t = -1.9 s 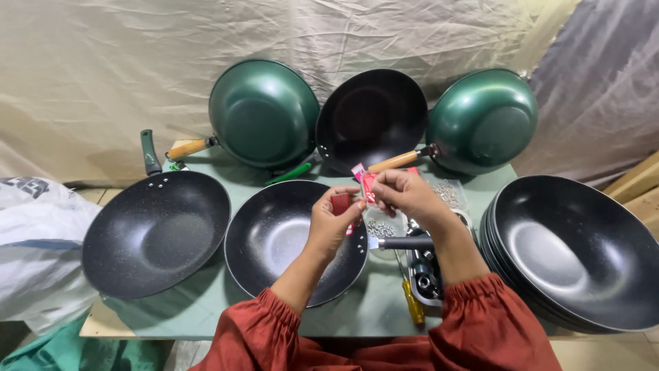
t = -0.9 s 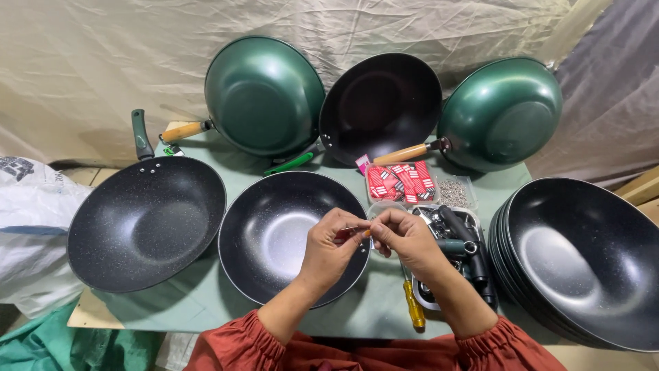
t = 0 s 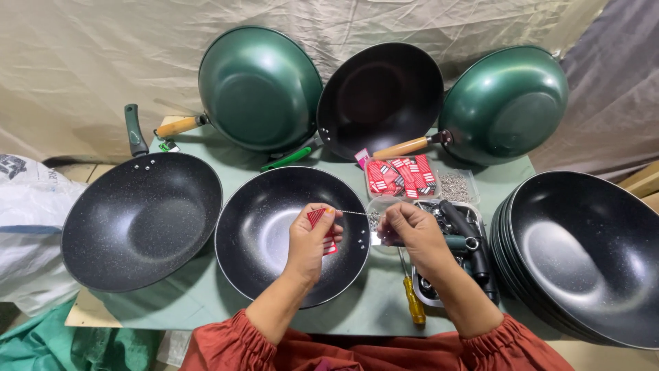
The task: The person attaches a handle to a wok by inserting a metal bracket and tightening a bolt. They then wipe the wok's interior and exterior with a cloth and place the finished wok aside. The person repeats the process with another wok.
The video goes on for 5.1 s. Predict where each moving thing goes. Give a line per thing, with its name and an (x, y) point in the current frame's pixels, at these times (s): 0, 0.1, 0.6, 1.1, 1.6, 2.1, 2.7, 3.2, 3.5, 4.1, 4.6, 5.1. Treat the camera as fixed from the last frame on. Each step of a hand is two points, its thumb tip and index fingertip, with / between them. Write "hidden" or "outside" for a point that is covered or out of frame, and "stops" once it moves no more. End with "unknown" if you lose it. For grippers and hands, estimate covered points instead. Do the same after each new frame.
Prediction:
red and white striped hang tag: (323, 231) (326, 233) (338, 246) (342, 249) (353, 249) (360, 246) (367, 250) (367, 252) (367, 252) (367, 253) (365, 253) (368, 248)
small silver ball chain: (354, 213) (358, 214) (363, 223) (368, 229) (376, 228) (379, 230) (375, 235) (373, 237) hidden hidden hidden (370, 239)
left hand: (331, 212)/(334, 213) (334, 213)/(337, 215) (346, 223)/(348, 227) (356, 229)/(356, 234) (350, 229)/(362, 231) (356, 232)/(365, 236) (363, 241)/(367, 246) (363, 243)/(368, 248) (364, 244)/(367, 249) (363, 245)/(367, 248) (361, 244)/(365, 249) (365, 241)/(368, 243)
right hand: (387, 206)/(380, 220) (392, 204)/(385, 221) (406, 202)/(399, 216) (383, 220)/(385, 220) (377, 229)/(374, 228) (383, 224)/(381, 222) (379, 235)/(375, 234) (376, 238)/(376, 238) (376, 239)/(378, 239) (377, 240)/(377, 240) (375, 242)/(374, 241) (373, 243)/(371, 238)

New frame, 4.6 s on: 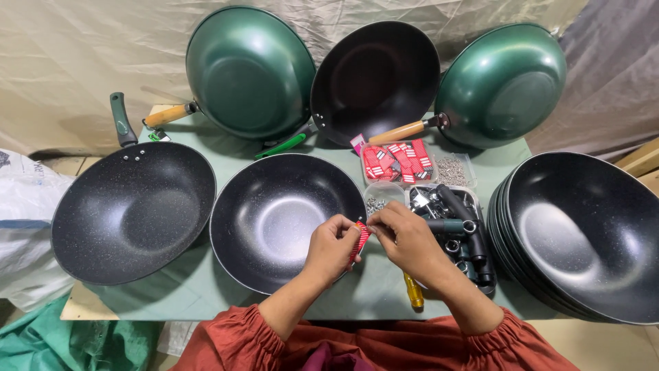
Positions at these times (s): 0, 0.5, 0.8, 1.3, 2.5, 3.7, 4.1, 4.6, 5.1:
red and white striped hang tag: (361, 239) (364, 234) (354, 249) (357, 253) (373, 248) (377, 252) (377, 239) (372, 230) (367, 229)
left hand: (357, 231)/(361, 235) (360, 227)/(364, 229) (356, 225)/(367, 228) (363, 233)/(365, 233) (360, 227)/(363, 229) (355, 223)/(364, 225) (360, 230)/(368, 230) (362, 229)/(370, 229) (355, 222)/(362, 220)

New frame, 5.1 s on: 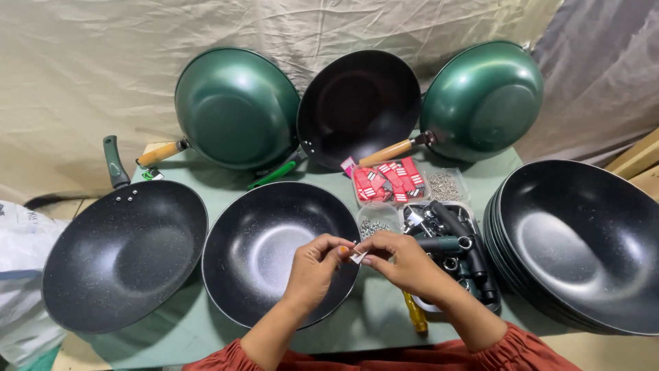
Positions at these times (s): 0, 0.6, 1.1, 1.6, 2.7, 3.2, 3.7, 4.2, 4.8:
red and white striped hang tag: (358, 257) (364, 271) (352, 265) (352, 261) (359, 270) (354, 272) (354, 274) (354, 273) (358, 266)
left hand: (346, 251)/(353, 248) (327, 234)/(333, 237) (325, 235)/(325, 235) (340, 241)/(344, 238) (351, 251)/(357, 247) stops
right hand: (367, 263)/(356, 254) (367, 252)/(361, 237) (372, 248)/(366, 243) (361, 260)/(355, 250) (364, 250)/(362, 236) (362, 255)/(360, 243) (361, 257)/(359, 245) (360, 261)/(359, 243) (364, 254)/(360, 248)

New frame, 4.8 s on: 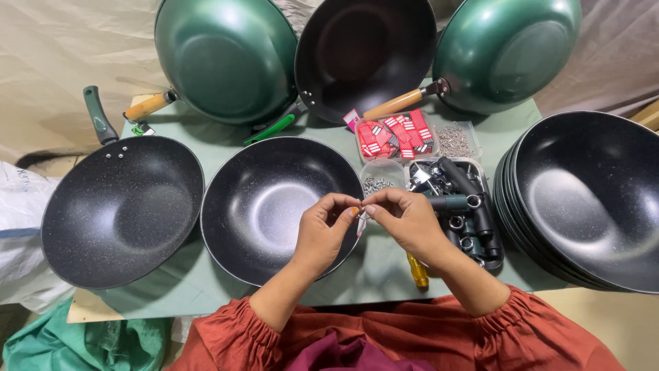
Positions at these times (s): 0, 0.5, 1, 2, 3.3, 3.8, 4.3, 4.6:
red and white striped hang tag: (361, 224) (361, 221) (395, 207) (457, 222) (457, 226) (455, 228) hidden hidden
small silver ball chain: (361, 208) (360, 205) (391, 199) (463, 197) hidden hidden hidden hidden
left hand: (355, 209)/(360, 205) (352, 206)/(356, 203) (381, 205)/(382, 201) (462, 194)/(463, 193) (463, 195)/(462, 193) (466, 195)/(465, 195) (459, 195)/(459, 195) (459, 195)/(459, 196)
right hand: (369, 212)/(364, 205) (367, 205)/(363, 199) (410, 191)/(406, 187) (464, 202)/(462, 202) (461, 202)/(458, 195) (457, 203)/(457, 198) stops

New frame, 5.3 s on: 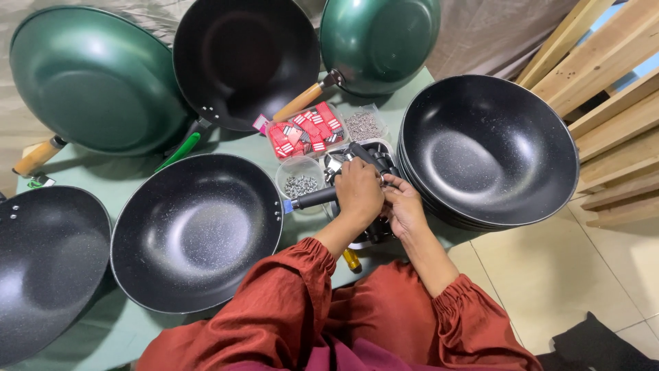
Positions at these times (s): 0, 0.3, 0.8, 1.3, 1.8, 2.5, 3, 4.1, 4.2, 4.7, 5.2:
left hand: (377, 183)/(374, 182) (381, 186)/(374, 180) (377, 181)/(373, 181) (377, 183)/(373, 181) (375, 181)/(373, 182) (377, 179)/(378, 180) (377, 178)/(378, 180) (380, 178)/(381, 179) (385, 176)/(382, 179) (385, 172)/(379, 177) (377, 179)/(377, 179)

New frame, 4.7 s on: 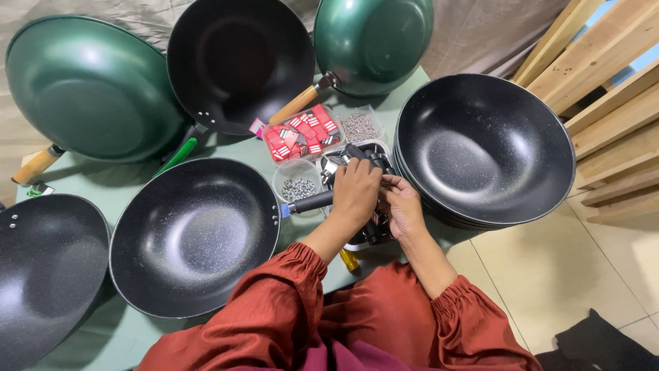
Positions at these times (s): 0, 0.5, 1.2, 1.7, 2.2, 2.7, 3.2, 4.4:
left hand: (381, 172)/(375, 178) (373, 180)/(373, 179) (370, 180)/(371, 180) (370, 184)/(372, 182) stops

